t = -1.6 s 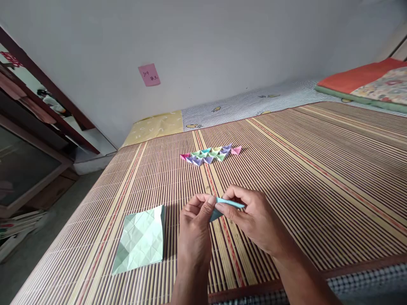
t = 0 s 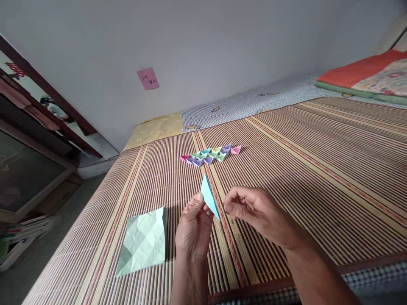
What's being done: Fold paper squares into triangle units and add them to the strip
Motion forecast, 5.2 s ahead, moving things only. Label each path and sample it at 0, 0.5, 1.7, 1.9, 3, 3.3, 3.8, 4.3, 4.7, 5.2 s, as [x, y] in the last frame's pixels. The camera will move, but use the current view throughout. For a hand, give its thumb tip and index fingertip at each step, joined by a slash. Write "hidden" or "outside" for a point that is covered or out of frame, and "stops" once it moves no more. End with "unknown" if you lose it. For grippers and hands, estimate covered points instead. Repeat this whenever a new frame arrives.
light blue origami paper: [209, 197] [220, 201] [228, 200] [230, 198] [222, 200] [228, 202] [235, 210] [228, 205] [235, 211] [241, 212]
left hand: [208, 194]/[202, 201] [217, 197]/[212, 201] [221, 196]/[221, 202] [234, 202]/[230, 193] [228, 201]/[215, 190] [237, 205]/[231, 196] [240, 203]/[250, 213] [228, 199]/[233, 216] [234, 201]/[235, 221] [236, 219]/[239, 201]
right hand: [221, 207]/[225, 215] [222, 204]/[220, 202] [227, 193]/[216, 191] [233, 193]/[219, 187] [228, 193]/[227, 194] [231, 191]/[232, 199] [230, 192]/[232, 205] [229, 194]/[231, 202] [229, 192]/[232, 204] [232, 189]/[235, 202]

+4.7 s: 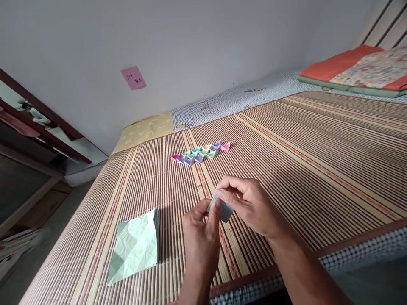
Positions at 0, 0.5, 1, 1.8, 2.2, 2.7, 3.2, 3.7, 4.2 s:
light blue origami paper: [223, 208] [228, 208] [215, 202] [211, 201] [212, 202] [217, 204] [216, 211] [216, 206] [221, 207]
left hand: [221, 198]/[223, 218] [223, 216]/[226, 197] [207, 206]/[210, 196] [205, 198]/[206, 201] [206, 197]/[207, 193] [210, 197]/[216, 204] [210, 199]/[212, 200] [208, 198]/[210, 204] [217, 203]/[217, 208]
right hand: [216, 190]/[219, 201] [219, 187]/[223, 199] [222, 200]/[213, 193] [213, 194]/[218, 201] [215, 193]/[218, 200] [213, 193]/[216, 198] [212, 199]/[214, 204] [220, 195]/[225, 207] [215, 197]/[224, 209]

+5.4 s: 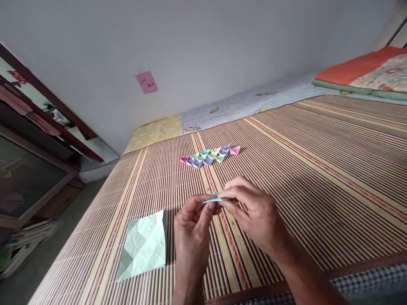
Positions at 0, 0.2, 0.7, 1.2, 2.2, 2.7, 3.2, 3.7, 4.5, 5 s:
light blue origami paper: [214, 199] [210, 197] [215, 195] [212, 198] [217, 201] [219, 203] [216, 201] [215, 202] [222, 212] [222, 209]
left hand: [215, 200]/[217, 199] [208, 201]/[208, 198] [212, 202]/[213, 203] [210, 198]/[207, 197] [215, 200]/[214, 200] [218, 200]/[213, 198] [216, 200]/[212, 200] [213, 201]/[211, 202] [209, 198]/[215, 201] [213, 213]/[209, 205]
right hand: [223, 197]/[218, 201] [222, 199]/[218, 199] [221, 200]/[223, 205] [219, 200]/[223, 208] [220, 194]/[224, 202] [222, 196]/[226, 205] [221, 199]/[220, 204] [221, 203]/[219, 208] [230, 196]/[228, 205] [230, 193]/[229, 203]

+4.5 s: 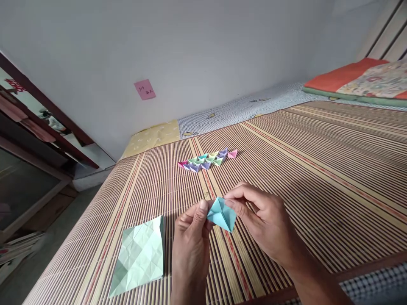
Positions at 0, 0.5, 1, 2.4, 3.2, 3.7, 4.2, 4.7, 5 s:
light blue origami paper: [221, 214] [222, 211] [222, 215] [225, 222] [210, 210] [215, 217] [220, 214] [221, 213] [223, 211]
left hand: [208, 200]/[215, 204] [212, 216]/[208, 208] [210, 209]/[208, 214] [219, 209]/[222, 217] [207, 205]/[205, 211] [214, 215]/[213, 220] [218, 215]/[220, 221] [228, 215]/[224, 218] [227, 213]/[221, 222]
right hand: [229, 198]/[227, 207] [229, 195]/[228, 205] [225, 201]/[225, 211] [221, 205]/[219, 210] [216, 208]/[216, 217] [218, 213]/[222, 222] [221, 213]/[228, 221] [223, 202]/[225, 212] [226, 197]/[226, 208]

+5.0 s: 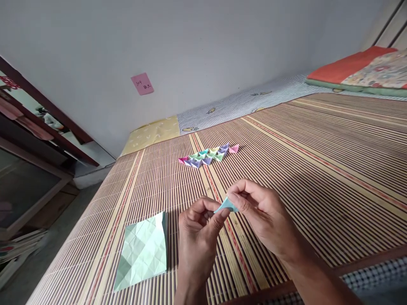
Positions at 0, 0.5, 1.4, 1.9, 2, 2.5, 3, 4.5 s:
light blue origami paper: [226, 206] [225, 208] [220, 204] [224, 207] [223, 207] [220, 204] [217, 199] [224, 201]
left hand: [230, 208]/[224, 218] [232, 208]/[226, 212] [224, 204]/[221, 209] [217, 200]/[219, 210] [216, 200]/[219, 210] [214, 200]/[216, 207] [213, 198]/[211, 205] [217, 199]/[219, 208]
right hand: [229, 192]/[229, 203] [224, 199]/[223, 208] [226, 199]/[235, 211] [220, 208]/[231, 218] [222, 206]/[235, 218] [219, 207]/[231, 219] [217, 211]/[223, 223] [228, 195]/[224, 202]

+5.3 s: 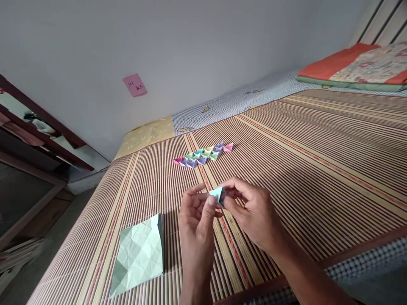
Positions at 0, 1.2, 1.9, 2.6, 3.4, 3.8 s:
left hand: [213, 196]/[206, 187] [214, 199]/[212, 201] [217, 199]/[212, 205] [213, 197]/[209, 201] [216, 199]/[210, 201] [217, 198]/[208, 193]
right hand: [223, 194]/[219, 196] [217, 196]/[213, 202] [221, 198]/[222, 205] [216, 199]/[218, 204] [222, 199]/[224, 204] [223, 197]/[221, 199]

